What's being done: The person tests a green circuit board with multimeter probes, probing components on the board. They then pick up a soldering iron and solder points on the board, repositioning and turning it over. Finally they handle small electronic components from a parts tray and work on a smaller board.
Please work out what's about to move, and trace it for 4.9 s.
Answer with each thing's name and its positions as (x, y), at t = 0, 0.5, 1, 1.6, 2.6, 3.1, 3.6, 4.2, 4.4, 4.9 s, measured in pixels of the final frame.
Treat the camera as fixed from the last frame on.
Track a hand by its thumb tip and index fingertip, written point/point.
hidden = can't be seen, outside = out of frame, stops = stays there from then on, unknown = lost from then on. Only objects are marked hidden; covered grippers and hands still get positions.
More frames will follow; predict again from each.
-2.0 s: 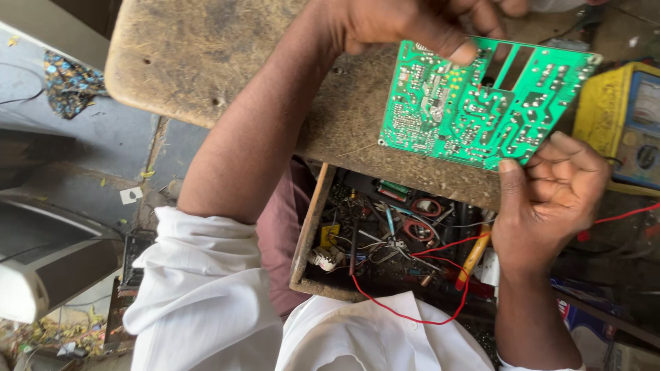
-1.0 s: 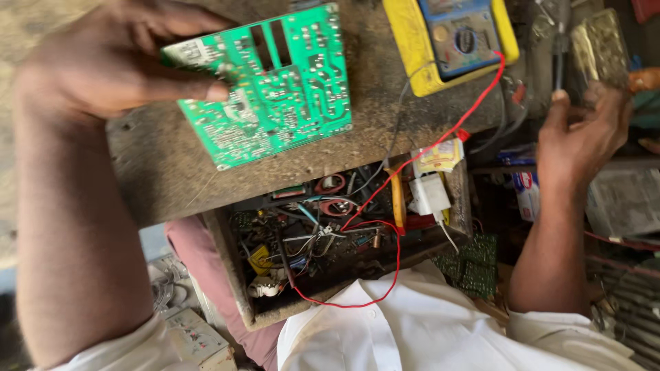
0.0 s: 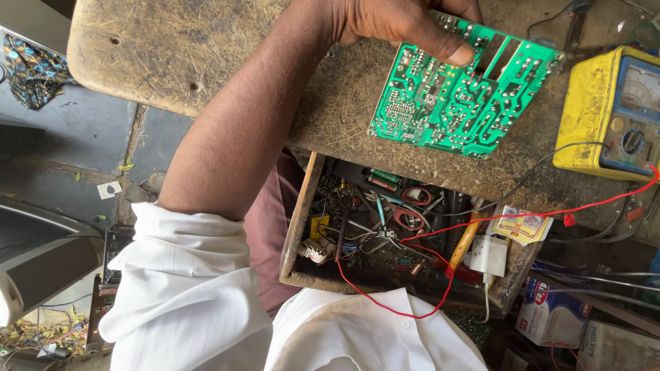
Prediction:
soldering iron: (613, 188) (575, 178) (554, 178) (543, 176) (540, 176) (536, 175) (536, 177) (547, 180) (534, 181) (533, 182)
left hand: (464, 67)/(477, 45) (483, 65)/(472, 64) (494, 60)/(478, 60) (485, 68)/(479, 55) (469, 58)/(473, 45) (470, 63)/(482, 45) (469, 63)/(483, 47) (469, 61)/(481, 44) (466, 59)/(478, 45) (467, 57)/(474, 45)
right hand: (659, 243)/(654, 239) (634, 199)/(615, 199) (604, 202)/(602, 203) (584, 199)/(587, 202) (583, 203)/(595, 198) (571, 197)/(580, 195) (571, 198)/(575, 199) (590, 206)/(590, 204) (578, 204)/(575, 207) (570, 201)/(574, 201)

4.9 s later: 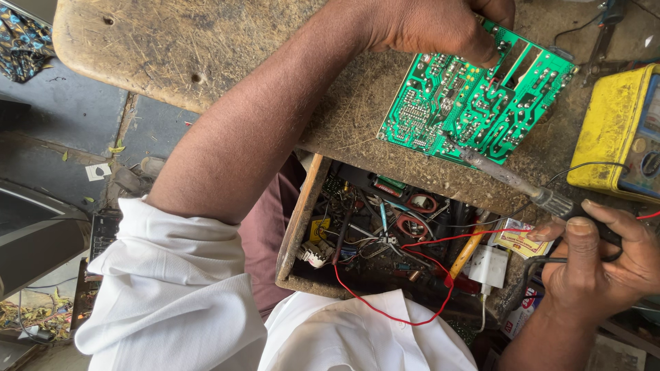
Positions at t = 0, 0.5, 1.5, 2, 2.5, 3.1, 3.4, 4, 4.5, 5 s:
green circuit board: (475, 99) (475, 99) (477, 98) (476, 98) (477, 99) (473, 97) (480, 68) (427, 62) (412, 71) (449, 54)
soldering iron: (542, 196) (544, 197) (541, 200) (559, 203) (537, 200) (572, 200) (589, 205) (555, 208) (550, 202) (562, 209)
left hand: (488, 64)/(494, 51) (491, 62)/(500, 46) (492, 65)/(500, 53) (489, 65)/(500, 50) (491, 65)/(502, 49) (496, 61)/(501, 54) (486, 26)/(501, 10) (437, 46)/outside (436, 43)/outside (425, 34)/outside
right hand: (580, 219)/(584, 219) (583, 230)/(595, 223) (579, 222)/(577, 220) (604, 232)/(596, 227) (577, 229)/(575, 223) (621, 235)/(610, 229) (631, 242)/(617, 235) (582, 252)/(576, 240) (567, 250)/(549, 247) (592, 249)/(585, 239)

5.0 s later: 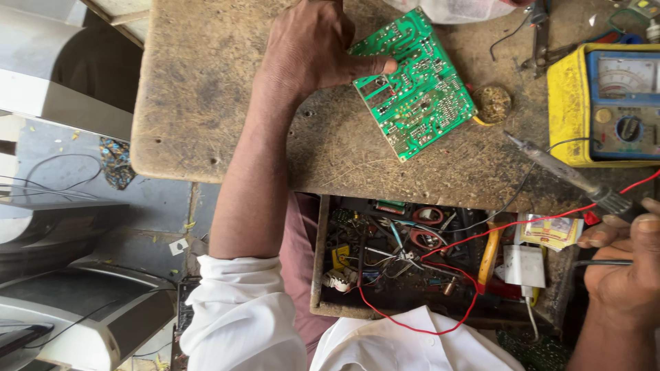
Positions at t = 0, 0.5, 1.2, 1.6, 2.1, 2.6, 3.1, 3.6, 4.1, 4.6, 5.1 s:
green circuit board: (410, 85) (405, 112) (403, 121) stops
soldering iron: (596, 192) (594, 193) (548, 168) (543, 161) (541, 161) (543, 159) (543, 160) (541, 159) (540, 160) (539, 161) (547, 161)
left hand: (383, 76)/(337, 56) (372, 92)/(369, 62) (397, 99)/(395, 60) (398, 99)/(394, 64) (398, 98)/(386, 72) (399, 97)/(387, 71) (400, 98)/(379, 71) (399, 99)/(385, 74) stops
right hand: (644, 229)/(636, 219) (644, 224)/(638, 221) (593, 189)/(595, 186) (587, 178)/(587, 176) (582, 175)/(584, 175) (591, 176)/(591, 179) (590, 174)/(588, 178) (577, 174)/(586, 172) (575, 174)/(581, 173) (579, 175)/(578, 174) (592, 177)/(587, 176)

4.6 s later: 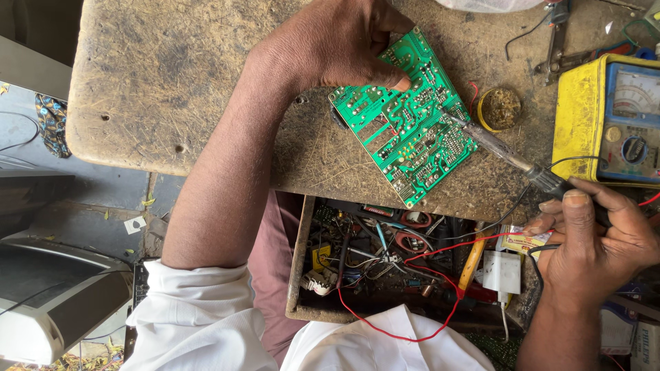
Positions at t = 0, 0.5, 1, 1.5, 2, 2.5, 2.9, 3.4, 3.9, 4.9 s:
soldering iron: (535, 173) (544, 174) (541, 176) (533, 178) (532, 176) (527, 178) (525, 178) (526, 180) (537, 183) outside
left hand: (400, 94)/(394, 64) (402, 94)/(392, 64) (401, 92)/(379, 61) (404, 92)/(383, 57) (403, 93)/(380, 58) (399, 94)/(395, 60) (399, 95)/(395, 60) (400, 93)/(390, 61) (402, 93)/(395, 61) (400, 93)/(437, 31)
right hand: (575, 192)/(572, 191) (588, 196)/(582, 194) (584, 201)/(576, 200) (575, 201)/(570, 198) (571, 199)/(568, 197) (557, 197)/(562, 193) (553, 199)/(559, 194) (558, 203)/(560, 193) (576, 210)/(571, 203) outside/(659, 279)

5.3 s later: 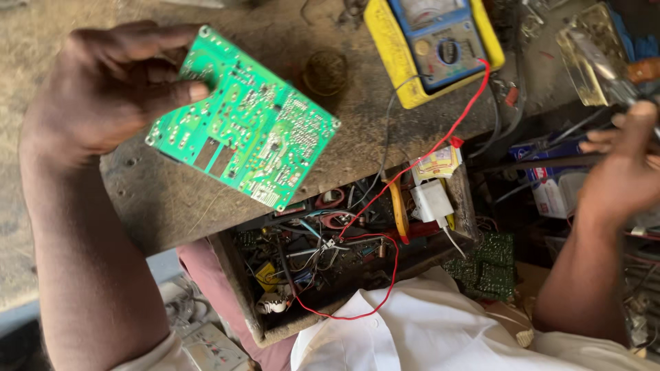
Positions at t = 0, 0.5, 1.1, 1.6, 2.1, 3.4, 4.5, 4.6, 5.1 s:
green circuit board: (243, 120) (253, 113) (251, 94) (248, 86) (252, 89) (259, 84) (249, 76) (249, 75) (245, 80)
soldering iron: (617, 82) outside hidden hidden hidden hidden hidden hidden hidden
left hand: (201, 93)/(204, 40) (202, 81)/(202, 28) (202, 52)/(212, 5) (192, 35)/outside (187, 37)/outside (195, 35)/outside (160, 22)/outside (158, 28)/outside (158, 29)/outside
right hand: (629, 129)/(631, 118) (576, 53)/(577, 65) (540, 85)/(536, 77) (345, 101)/(337, 70) (336, 110)/(335, 87) (337, 110)/(334, 89) (322, 95)/(315, 73) (323, 97)/(317, 76) (320, 105)/(315, 80)

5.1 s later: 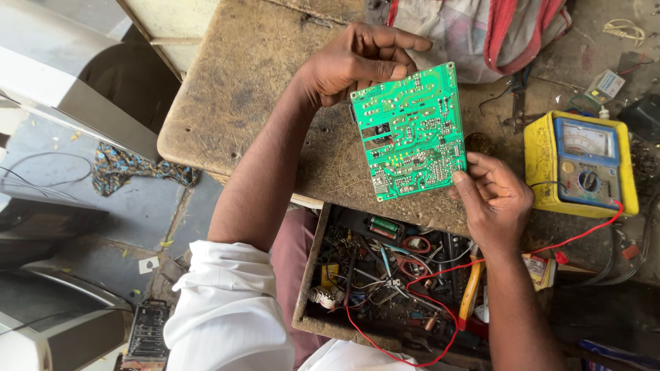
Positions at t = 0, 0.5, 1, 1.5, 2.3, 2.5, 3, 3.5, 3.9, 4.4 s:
green circuit board: (410, 132) (397, 132) (373, 131) (373, 129) (405, 137) (412, 168) (397, 163) (403, 153) stops
left hand: (402, 76)/(426, 47) (389, 85)/(411, 52) (362, 78)/(377, 56) (349, 71)/(363, 50) (386, 151)/(390, 135) (376, 202)/(401, 190) (364, 209)/(376, 186) (338, 150)/(318, 123) (324, 148)/(318, 134) (326, 149)/(321, 136)
right hand: (457, 175)/(464, 156) (446, 183)/(458, 158) (426, 188)/(446, 153) (424, 183)/(445, 153) (455, 171)/(482, 151) (460, 171)/(479, 153) (462, 168)/(472, 154) (462, 169)/(472, 155) (465, 169)/(475, 156) (461, 175)/(475, 157)

